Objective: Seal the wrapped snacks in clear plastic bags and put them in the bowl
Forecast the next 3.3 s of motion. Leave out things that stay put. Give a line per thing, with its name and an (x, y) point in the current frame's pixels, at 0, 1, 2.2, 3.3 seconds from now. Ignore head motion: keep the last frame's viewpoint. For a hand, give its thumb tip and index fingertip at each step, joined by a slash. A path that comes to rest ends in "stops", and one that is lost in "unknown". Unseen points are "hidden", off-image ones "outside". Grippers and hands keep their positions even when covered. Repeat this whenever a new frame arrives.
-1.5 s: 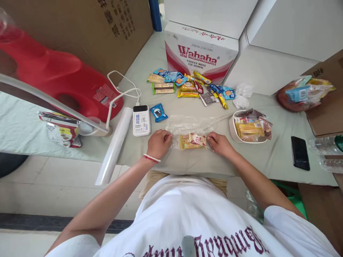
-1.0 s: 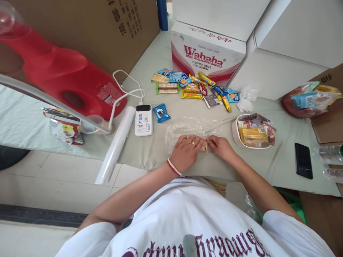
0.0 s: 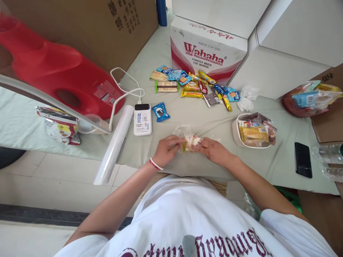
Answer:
yellow and red-white snack bundle: (192, 143) (189, 146) (197, 137) hidden
left hand: (180, 143)/(186, 140) (181, 145)/(179, 149) (198, 144)/(193, 130) (194, 150)/(188, 138)
right hand: (202, 149)/(191, 148) (199, 151)/(190, 152) (201, 142)/(201, 144) unknown

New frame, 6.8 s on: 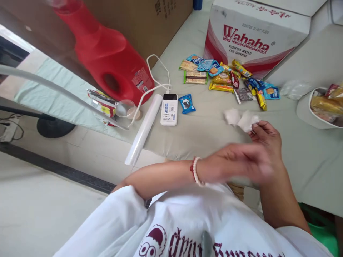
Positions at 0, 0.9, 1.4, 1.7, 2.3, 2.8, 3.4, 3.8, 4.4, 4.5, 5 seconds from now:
clear plastic wrap sheet: (248, 121) (239, 137) (242, 138) (243, 141) (243, 130) (248, 135) (232, 128) (237, 135) (237, 149) (228, 145) (231, 147)
right hand: (252, 124)/(258, 123) (244, 144)/(245, 144) (251, 141)/(254, 143) (245, 148)/(245, 148) (251, 151)/(250, 153) (227, 139)/(226, 137) (257, 154)/(256, 148) (237, 130)/(233, 134) (247, 132)/(245, 137) (247, 133)/(245, 139) (228, 143)/(226, 148)

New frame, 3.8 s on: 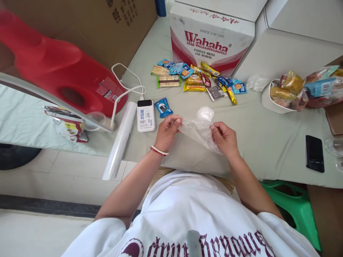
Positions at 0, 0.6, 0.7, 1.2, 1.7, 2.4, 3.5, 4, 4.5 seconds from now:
clear plastic wrap sheet: (197, 132) (205, 144) (197, 142) (196, 144) (198, 140) (201, 140) (197, 134) stops
yellow snack packet: (194, 81) (194, 81) (194, 81) (194, 81) (194, 81) (194, 81) (194, 81) (193, 81) (194, 134)
left hand: (183, 120)/(181, 122) (190, 128)/(191, 132) (185, 129)/(187, 132) (185, 125)/(186, 135) (168, 128)/(168, 132) (190, 149)/(187, 132) (188, 147)/(186, 130) (186, 143)/(185, 129) (185, 142)/(184, 127)
right hand: (210, 127)/(208, 130) (221, 126)/(220, 132) (221, 128)/(221, 134) (205, 140)/(206, 144) (232, 135)/(232, 140) (231, 119)/(231, 118) (226, 122)/(223, 116) (197, 79)/(197, 76) (201, 139)/(198, 131)

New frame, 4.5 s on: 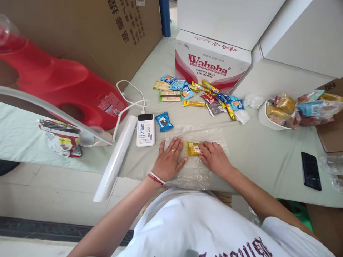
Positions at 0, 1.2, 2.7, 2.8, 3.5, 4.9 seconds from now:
clear plastic wrap sheet: (199, 158) (199, 158) (199, 158) (199, 158) (208, 172) (215, 163)
red snack packet: (208, 98) (184, 122) (207, 158) (208, 159) (217, 159) (217, 159)
left hand: (185, 158)/(185, 142) (169, 171)/(174, 160) (191, 154)/(193, 142) (190, 155)/(192, 143) (175, 183)/(182, 168) (198, 141)/(198, 142)
right hand: (202, 155)/(199, 146) (194, 123)/(186, 116) (208, 160)/(204, 148) (208, 161)/(204, 148) (221, 191)/(217, 181) (233, 167)/(227, 168)

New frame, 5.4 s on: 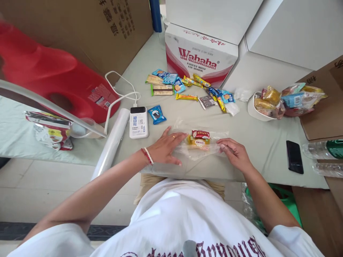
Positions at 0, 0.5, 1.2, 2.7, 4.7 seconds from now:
clear plastic wrap sheet: (199, 143) (199, 137) (199, 136) (211, 140) (261, 101)
yellow snack packet: (198, 143) (198, 143) (201, 140) hidden (261, 103)
red snack packet: (200, 135) (199, 134) (195, 129) (210, 139) (266, 97)
left hand: (182, 161)/(189, 142) (178, 124)/(174, 130) (195, 140)/(201, 140) (203, 136)/(206, 140) (179, 148)/(179, 147)
right hand: (222, 146)/(217, 148) (221, 138)/(222, 144) (203, 128)/(200, 129) (203, 149)/(197, 148) (271, 97)/(268, 99)

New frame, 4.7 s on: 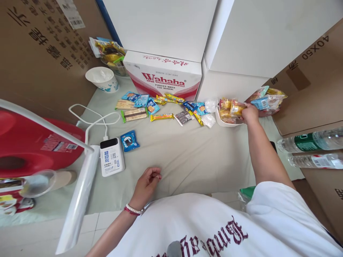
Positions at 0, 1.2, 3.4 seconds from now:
crumpled plastic wrap ball: (208, 120) (208, 120) (189, 129)
white paper cup with blue print: (102, 79) (100, 77) (180, 150)
left hand: (160, 176)/(161, 173) (115, 85)/(110, 79) (171, 162)/(176, 164)
right hand: (243, 104)/(241, 106) (237, 155)/(235, 148) (200, 117)/(197, 116)

